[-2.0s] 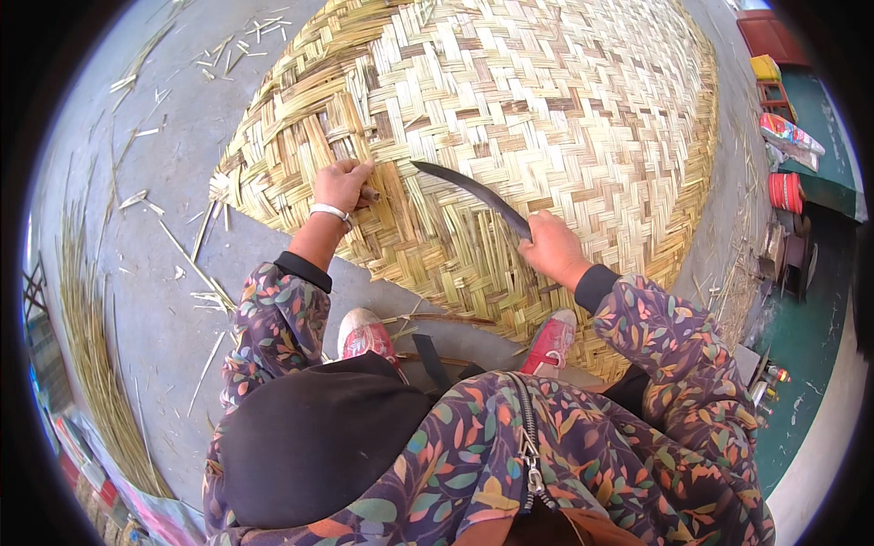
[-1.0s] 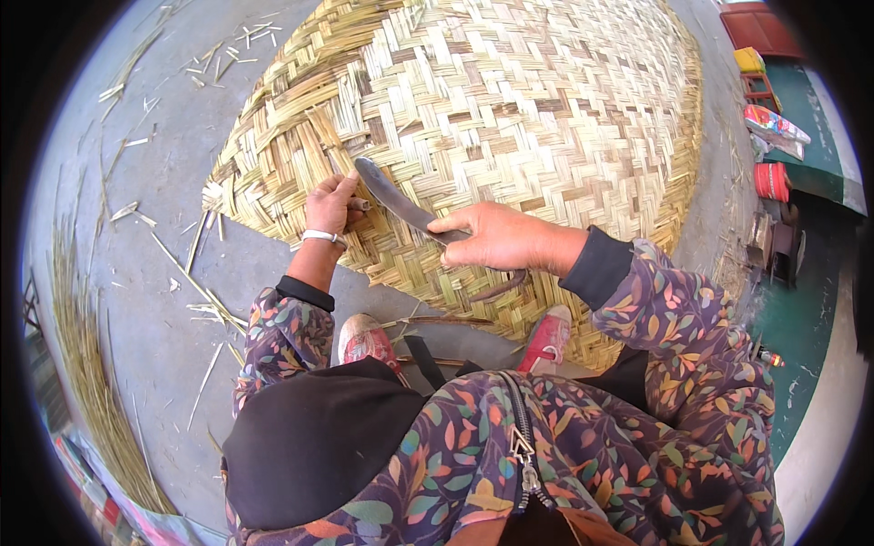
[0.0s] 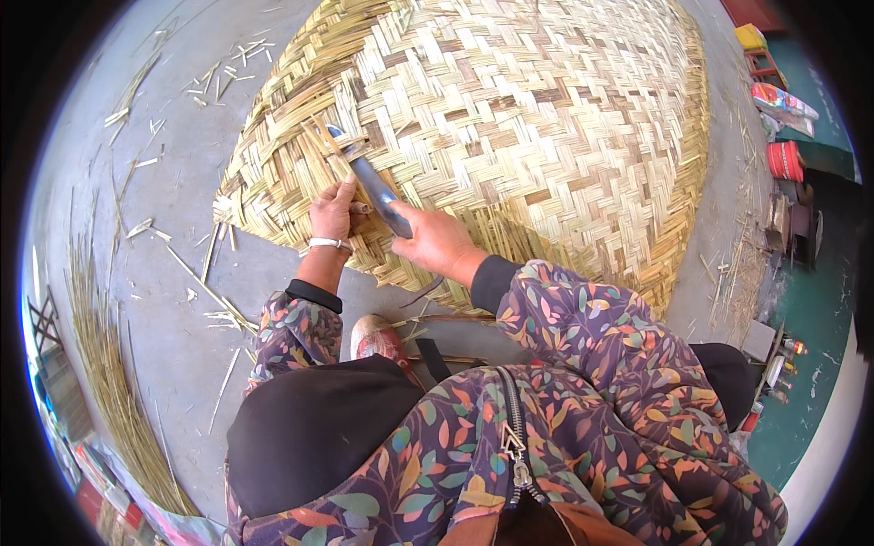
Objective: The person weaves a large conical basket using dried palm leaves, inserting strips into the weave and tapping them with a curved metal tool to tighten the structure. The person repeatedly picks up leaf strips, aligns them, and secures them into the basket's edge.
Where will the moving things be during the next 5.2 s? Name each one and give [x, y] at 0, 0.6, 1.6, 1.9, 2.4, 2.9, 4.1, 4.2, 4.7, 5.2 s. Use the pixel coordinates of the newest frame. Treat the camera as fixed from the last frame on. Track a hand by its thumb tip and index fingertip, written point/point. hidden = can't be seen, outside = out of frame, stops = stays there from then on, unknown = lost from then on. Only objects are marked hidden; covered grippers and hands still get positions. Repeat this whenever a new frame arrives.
curved metal knife: [376, 187] [379, 188] [384, 196] [382, 192] [434, 188] [379, 133] [409, 175] [409, 176] [415, 160] [426, 166]
left hand: [350, 175]/[358, 185] [366, 200]/[368, 212] [369, 182]/[366, 199] [373, 198]/[361, 206] [348, 178]/[349, 191] [319, 230]/[332, 238] [331, 319]/[309, 301] [324, 352]/[302, 336] [413, 442]/[397, 425] [299, 424]/[291, 418]
right hand: [399, 242]/[395, 203] [400, 234]/[397, 207] [405, 232]/[407, 198] [412, 247]/[402, 207] [493, 269]/[469, 210] [456, 233]/[431, 181] [470, 242]/[449, 196] [471, 241]/[447, 192] [477, 238]/[456, 182] [480, 240]/[458, 187]

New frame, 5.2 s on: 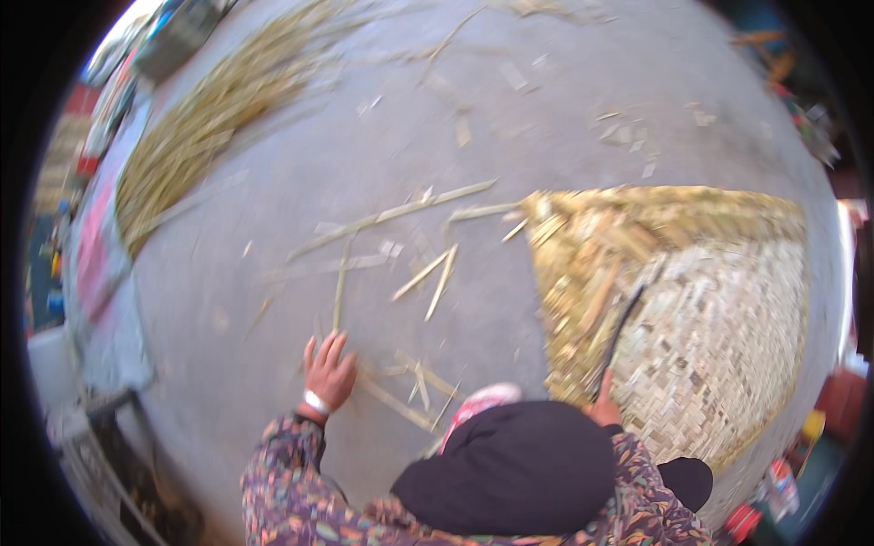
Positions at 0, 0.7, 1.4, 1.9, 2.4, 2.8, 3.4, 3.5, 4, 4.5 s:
curved metal knife: [616, 339] [610, 341] [635, 96] [564, 1] [606, 138] [625, 270] [648, 346] [646, 355] [636, 362] [642, 367]
small bunch of short dried leaf strips: hidden [551, 7] [551, 7] outside [486, 114] [491, 114] [496, 155] [518, 189] [576, 306] [590, 326]
left hand: [352, 367]/[353, 357] [516, 218]/[520, 191] unknown
right hand: [588, 406]/[614, 369] [583, 406]/[610, 373] [657, 142]/[665, 137] [585, 28]/[587, 23] [632, 200]/[635, 183] [626, 335]/[635, 320] [628, 399]/[637, 386] [625, 403]/[634, 392] [611, 401]/[620, 394] [615, 402]/[620, 397]

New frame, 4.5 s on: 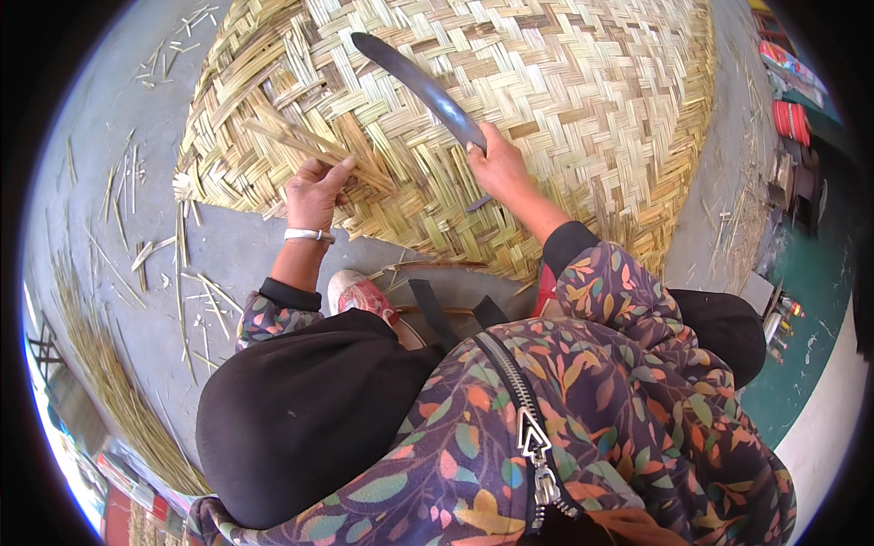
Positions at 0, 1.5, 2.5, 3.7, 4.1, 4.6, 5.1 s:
small bunch of short dried leaf strips: [324, 152] [356, 150] [358, 138] [361, 149] [361, 154] [364, 155] [356, 120]
left hand: [348, 162]/[346, 163] [387, 172]/[387, 183] [379, 154]/[366, 153] [384, 166]/[371, 169] [385, 173]/[374, 177] [389, 173]/[375, 176] [364, 120]/[361, 123]
right hand: [472, 146]/[477, 133] [356, 136]/[380, 140] [352, 135]/[371, 127] [358, 146]/[373, 139] [354, 152]/[370, 146] [361, 151]/[370, 149] [399, 138]/[405, 120]

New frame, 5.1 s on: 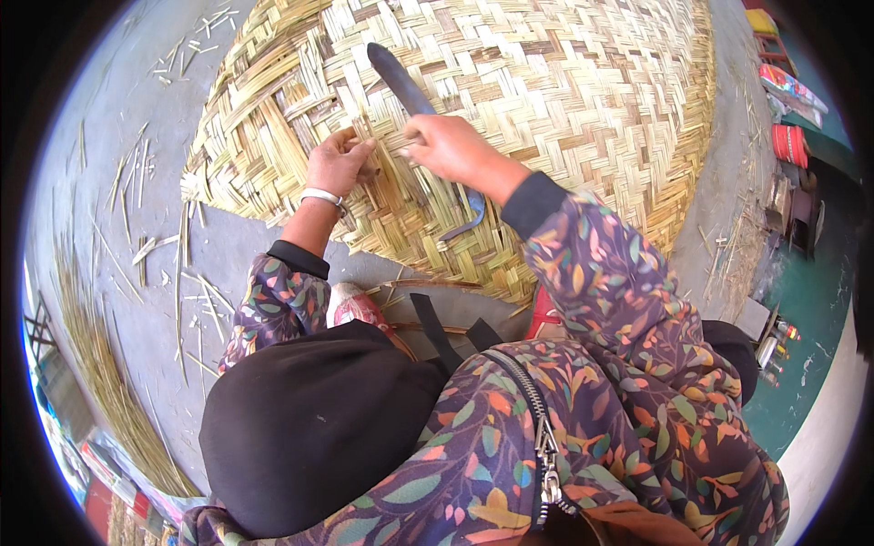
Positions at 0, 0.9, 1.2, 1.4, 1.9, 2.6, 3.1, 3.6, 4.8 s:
curved metal knife: [417, 102] [441, 92] [442, 132] [437, 171] [416, 144] [463, 157] [449, 191] [424, 183] [484, 193]
left hand: [370, 137]/[367, 140] [362, 96]/[345, 84] [368, 96]/[355, 89] [369, 95]/[347, 95] [336, 124]/[331, 125] [358, 148]/[350, 149] [368, 150]/[363, 163] [375, 153]/[374, 167] [373, 150]/[349, 164]
right hand: [404, 157]/[410, 140] [461, 137]/[469, 135] [508, 177]/[499, 154] [500, 199]/[475, 175] [458, 176]/[440, 153] [491, 208]/[471, 177] [482, 236]/[462, 212] [442, 229]/[428, 202] [523, 234]/[504, 206]

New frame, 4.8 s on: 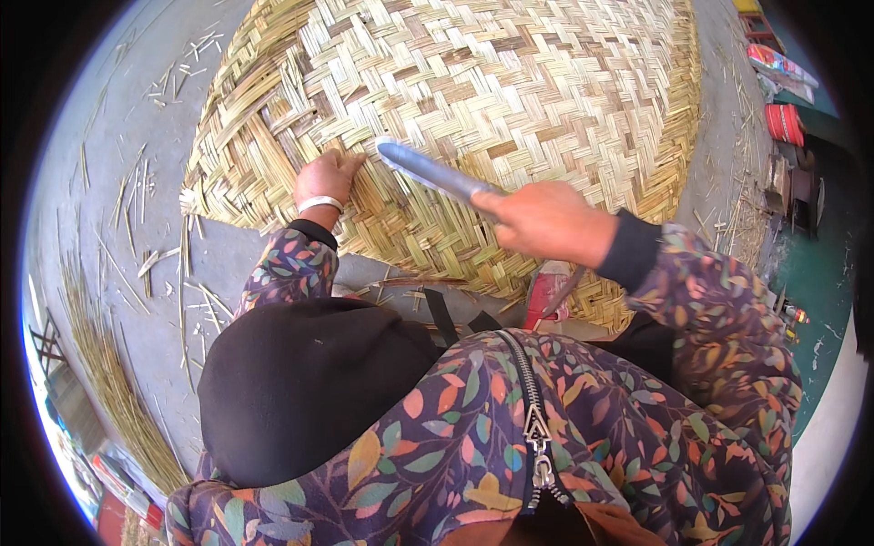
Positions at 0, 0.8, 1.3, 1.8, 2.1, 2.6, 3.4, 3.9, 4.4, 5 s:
curved metal knife: [444, 179] [473, 24] [718, 256] [732, 271] [720, 246] [699, 205] [698, 194] [577, 197] [539, 219] [479, 245]
left hand: [359, 155]/[338, 170] [313, 19]/[326, 39] unknown
right hand: [500, 222]/[481, 197] [483, 50]/outside [701, 301]/[717, 269] [734, 268]/[730, 260] [724, 250]/[718, 235] [703, 207]/[688, 189] [703, 225]/[690, 193] [626, 265]/[602, 218] [577, 286]/[556, 242] [529, 276]/[493, 253]

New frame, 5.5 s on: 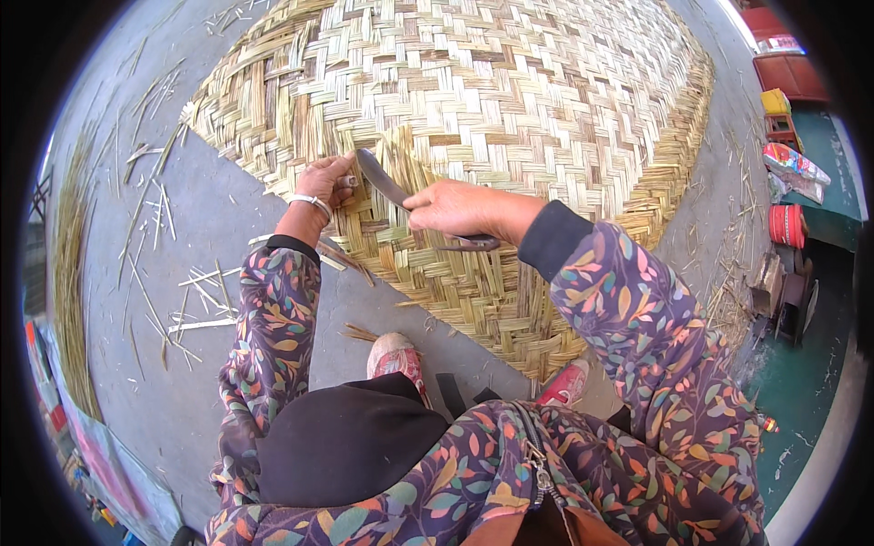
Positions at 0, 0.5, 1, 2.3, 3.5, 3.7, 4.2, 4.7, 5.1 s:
curved metal knife: [388, 186] [380, 184] [378, 182] [461, 204] [418, 213] [417, 206] [397, 203] [391, 193] [389, 195]
left hand: [348, 150]/[350, 161] [358, 146]/[356, 163] [357, 163]/[354, 176] [366, 162]/[356, 154] [389, 173]/[371, 159] [388, 179]/[379, 185] [368, 174]/[368, 181] [373, 170]/[368, 180] [381, 172]/[366, 182]
right hand: [410, 226]/[407, 211] [391, 230]/[395, 213] [396, 230]/[392, 201] [498, 287]/[480, 239] [458, 290]/[441, 249] [455, 284]/[439, 243] [425, 248]/[420, 226] [401, 243]/[402, 212] [403, 241]/[401, 209]

